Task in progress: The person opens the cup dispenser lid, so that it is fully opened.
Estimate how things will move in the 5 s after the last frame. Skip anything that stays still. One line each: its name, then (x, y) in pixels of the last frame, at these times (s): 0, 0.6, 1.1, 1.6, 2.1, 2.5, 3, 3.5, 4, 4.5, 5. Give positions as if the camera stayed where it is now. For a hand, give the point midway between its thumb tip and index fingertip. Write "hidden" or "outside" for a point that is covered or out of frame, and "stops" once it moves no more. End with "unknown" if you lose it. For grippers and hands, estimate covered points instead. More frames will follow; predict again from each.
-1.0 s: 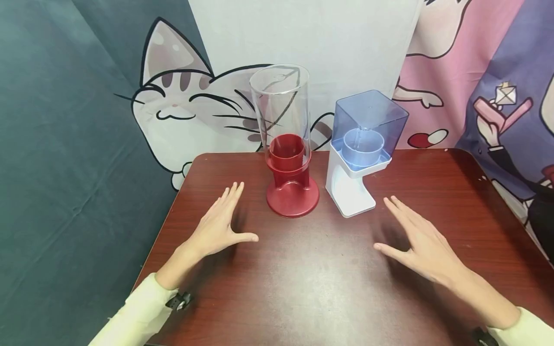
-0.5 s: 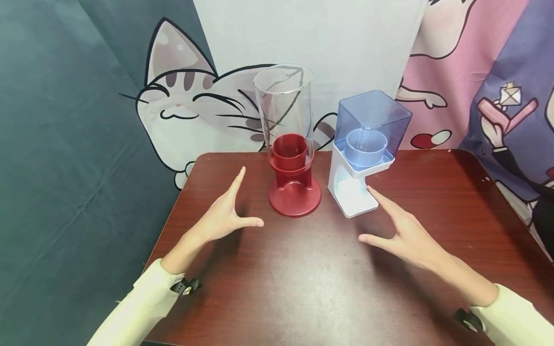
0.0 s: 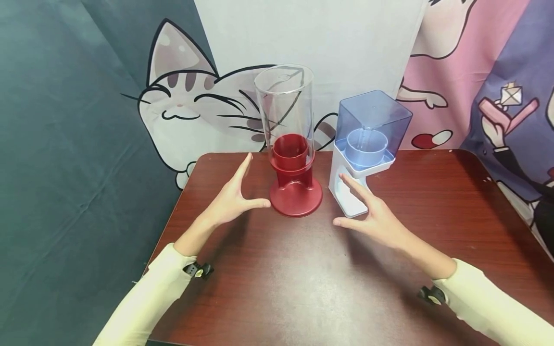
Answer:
clear cylindrical dispenser lid: (287, 117) (287, 117) (287, 117) (288, 116) (288, 118) (290, 121) (305, 138) (317, 156) (321, 166) stops
red cup dispenser base: (294, 177) (294, 177) (294, 177) (294, 177) (294, 182) (297, 189) (309, 208) (319, 224) (319, 231) stops
left hand: (259, 177) (265, 159) (272, 155) (276, 155) (276, 157) (277, 166) (289, 184) (298, 201) (300, 207) stops
right hand: (338, 198) (316, 171) (306, 159) (303, 155) (304, 158) (308, 166) (322, 187) (335, 204) (339, 212) (340, 214) (344, 213)

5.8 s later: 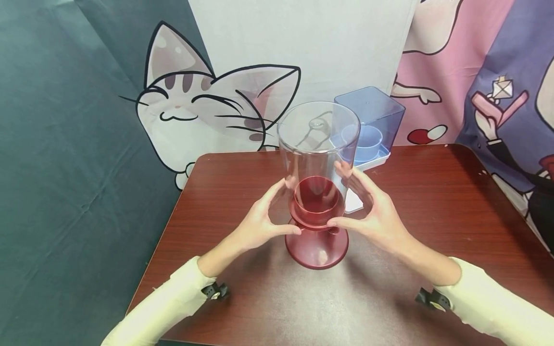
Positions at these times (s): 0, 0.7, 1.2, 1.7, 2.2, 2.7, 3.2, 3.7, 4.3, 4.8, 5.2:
left hand: (295, 204) (300, 200) (302, 201) (301, 203) (304, 206) (303, 206) (305, 208) (299, 206) (293, 195) (303, 197) (306, 199)
right hand: (335, 194) (329, 194) (328, 207) (325, 203) (328, 196) (328, 193) (332, 204) (335, 193) (345, 208) (343, 214) (340, 211)

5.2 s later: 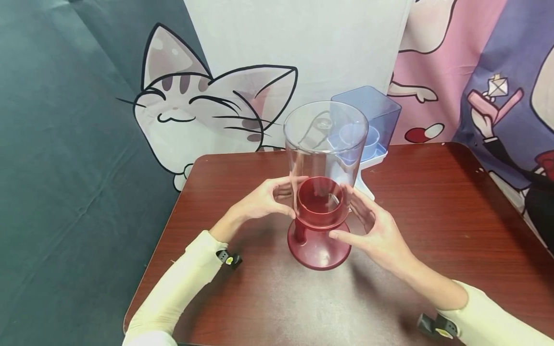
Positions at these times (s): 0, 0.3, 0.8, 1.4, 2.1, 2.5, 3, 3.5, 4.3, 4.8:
left hand: (304, 198) (307, 201) (311, 204) (311, 208) (311, 206) (312, 203) (314, 203) (315, 206) stops
right hand: (337, 210) (333, 203) (333, 196) (332, 201) (332, 191) (331, 172) (334, 135) (329, 131) stops

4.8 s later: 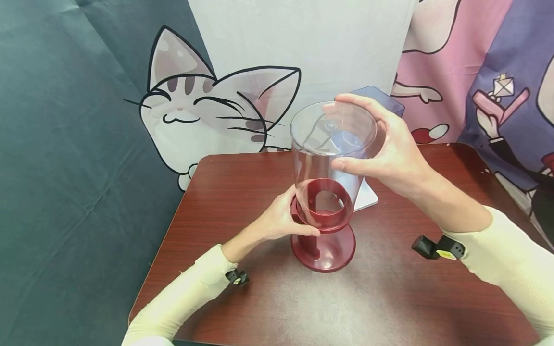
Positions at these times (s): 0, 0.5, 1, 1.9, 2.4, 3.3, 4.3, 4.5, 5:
clear cylindrical dispenser lid: (330, 164) (331, 163) (332, 161) (343, 152) (368, 146) (423, 146) (436, 150) (435, 150) (431, 151)
right hand: (334, 130) (336, 128) (336, 121) (356, 113) (386, 105) (451, 101) (462, 110) (461, 110) (454, 116)

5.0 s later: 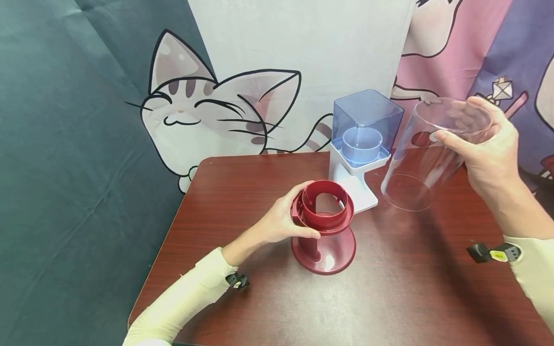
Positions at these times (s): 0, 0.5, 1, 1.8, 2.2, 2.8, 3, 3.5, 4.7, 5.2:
clear cylindrical dispenser lid: (430, 154) (426, 155) (421, 159) (414, 160) (413, 157) (412, 156) (417, 154) stops
red cup dispenser base: (323, 229) (323, 229) (323, 229) (323, 229) (323, 228) (324, 229) (323, 229) (314, 219) (264, 172) (262, 166)
left hand: (319, 208) (319, 208) (319, 208) (319, 208) (318, 208) (318, 209) (318, 209) (305, 199) (253, 149) (252, 143)
right hand: (453, 118) (444, 122) (436, 127) (426, 131) (429, 132) (436, 133) (438, 132) (439, 119) (376, 132) (375, 132)

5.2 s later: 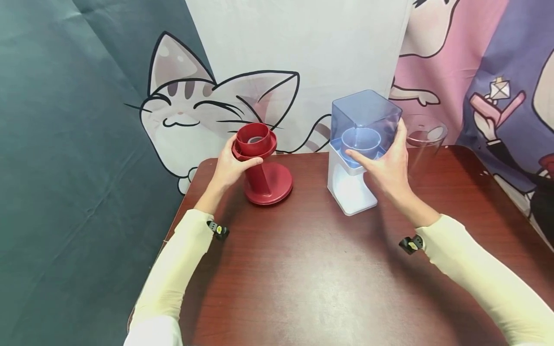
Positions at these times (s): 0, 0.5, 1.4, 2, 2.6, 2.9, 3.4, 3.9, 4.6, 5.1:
white cup dispenser with blue square lid: (359, 151) (359, 151) (359, 151) (359, 151) (359, 151) (360, 151) (359, 153) (352, 154) (343, 165) (338, 180)
left hand: (251, 144) (253, 142) (247, 132) (293, 130) (334, 150) (341, 152) (340, 152) (333, 152) (319, 162) (310, 176)
right hand: (373, 132) (373, 132) (374, 132) (373, 134) (372, 142) (371, 144) (368, 145) (362, 146) (354, 159) (354, 174)

